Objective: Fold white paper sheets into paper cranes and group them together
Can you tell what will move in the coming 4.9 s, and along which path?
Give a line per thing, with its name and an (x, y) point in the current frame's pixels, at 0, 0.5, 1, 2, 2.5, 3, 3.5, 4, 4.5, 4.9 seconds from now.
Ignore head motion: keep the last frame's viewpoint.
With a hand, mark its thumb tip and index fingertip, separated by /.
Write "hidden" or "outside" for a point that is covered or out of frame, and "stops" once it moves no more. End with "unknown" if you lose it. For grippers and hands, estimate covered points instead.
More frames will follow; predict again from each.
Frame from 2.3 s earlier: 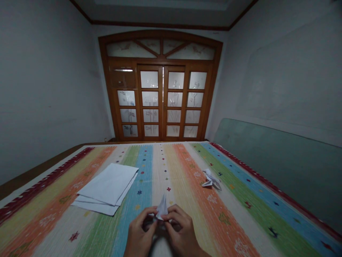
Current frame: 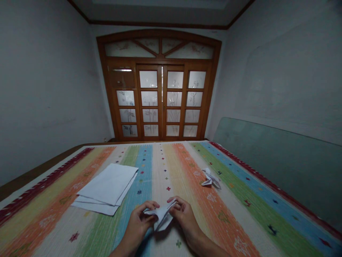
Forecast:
left hand: (160, 215)/(154, 215) (159, 214)/(154, 215) (164, 220)/(158, 219) (164, 221)/(158, 214) (162, 218)/(156, 216) (162, 218)/(158, 216) (162, 216)/(160, 216) (165, 218)/(162, 216) (163, 215)/(162, 214) (156, 208)/(154, 202)
right hand: (166, 209)/(169, 205) (164, 217)/(163, 210) (160, 220)/(166, 211) (167, 217)/(164, 218) (161, 214)/(161, 212) (161, 217)/(162, 217) (159, 220)/(165, 222) (162, 218)/(169, 224) (163, 215)/(169, 222) (167, 217)/(169, 220)

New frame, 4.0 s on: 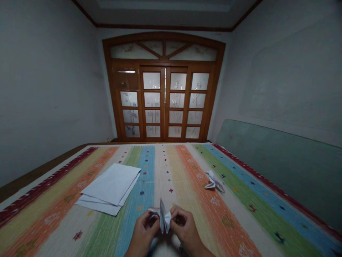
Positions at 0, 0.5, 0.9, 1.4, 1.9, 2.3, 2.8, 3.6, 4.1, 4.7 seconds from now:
white paper crane: (163, 218) (163, 215) (164, 215) (163, 216) (162, 220) (163, 221) (162, 221) (164, 220) (164, 222) (198, 180)
left hand: (167, 221)/(164, 218) (166, 217)/(164, 216) (159, 210)/(157, 204) (157, 210)/(157, 204) (155, 214)/(157, 218) (154, 216)/(158, 218) (155, 213)/(158, 217) (159, 216)/(162, 217) (157, 217)/(162, 221) (161, 210)/(162, 215)
right hand: (164, 220)/(171, 227) (166, 218)/(171, 224) (170, 219)/(171, 223) (167, 221)/(169, 224) (167, 225)/(167, 217) (166, 227)/(163, 208) (165, 227)/(165, 210) (163, 223)/(164, 209) (162, 223)/(163, 224) (198, 182)/(198, 178)

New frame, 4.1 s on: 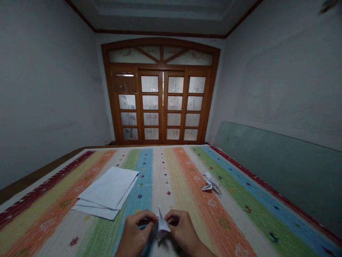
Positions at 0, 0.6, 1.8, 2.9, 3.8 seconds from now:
white paper crane: (162, 225) (196, 182) (198, 183) (199, 187) (199, 187)
left hand: (154, 220)/(159, 224) (158, 213)/(159, 218) (161, 215)/(160, 225) stops
right hand: (160, 226)/(161, 227) (195, 184)/(196, 180) (202, 191)/(196, 175) (216, 184)/(210, 173) (223, 183)/(216, 174)

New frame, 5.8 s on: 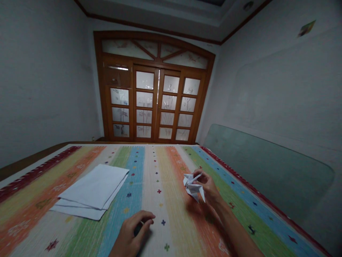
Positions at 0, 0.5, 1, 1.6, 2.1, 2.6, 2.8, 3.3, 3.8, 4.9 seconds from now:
white paper crane: (195, 187) (167, 212) (159, 219) (159, 219) (160, 221) (157, 225) (157, 223) (153, 216) (153, 214) (153, 220)
left hand: (151, 221)/(155, 221) (155, 219)/(157, 215) (153, 225)/(158, 218) (151, 225)/(156, 217) (154, 227)/(159, 224) (156, 223)/(157, 221) (156, 225)/(155, 223) (151, 218)/(146, 211) (150, 215)/(149, 207) (150, 215)/(149, 208)
right hand: (191, 182)/(194, 176) (165, 211)/(169, 204) (161, 217)/(161, 209) (163, 211)/(158, 207) (159, 219)/(157, 207) (159, 223)/(155, 210) (163, 216)/(157, 204) (155, 228)/(155, 200) (156, 226)/(156, 202) (155, 228)/(155, 204)

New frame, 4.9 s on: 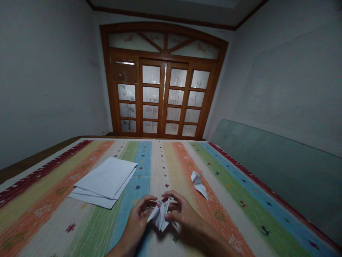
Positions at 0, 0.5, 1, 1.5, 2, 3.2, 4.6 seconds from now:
left hand: (158, 208)/(158, 201) (154, 203)/(154, 203) (159, 215)/(157, 205) (157, 214)/(158, 210) (160, 214)/(161, 212) (158, 220)/(160, 225) (165, 216)/(164, 219)
right hand: (164, 221)/(163, 197) (165, 214)/(167, 202) (166, 210)/(167, 201) (163, 214)/(164, 204) (162, 216)/(163, 210) (163, 214)/(165, 209) (161, 218)/(162, 203)

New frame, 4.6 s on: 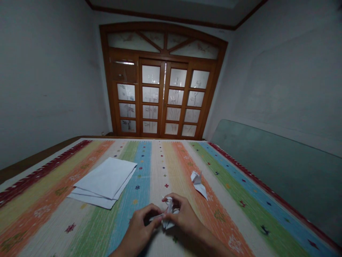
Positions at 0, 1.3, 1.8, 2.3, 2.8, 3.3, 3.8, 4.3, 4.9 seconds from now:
white paper crane: (168, 212) (172, 203) (212, 171) (216, 172) (221, 172) (217, 176) (217, 176) (216, 183) (216, 183)
left hand: (165, 217)/(164, 219) (162, 211)/(161, 203) (160, 210)/(161, 216) (162, 212)/(162, 219) (163, 212)/(162, 220) (162, 212)/(162, 219) (163, 212)/(162, 220) (141, 191)/(143, 192) (121, 185)/(122, 180)
right hand: (161, 218)/(162, 203) (170, 201)/(170, 190) (207, 168)/(209, 163) (217, 168)/(220, 165) (222, 168)/(228, 166) (212, 176)/(215, 170) (213, 172)/(218, 167) (181, 191)/(177, 183) (167, 217)/(166, 194)

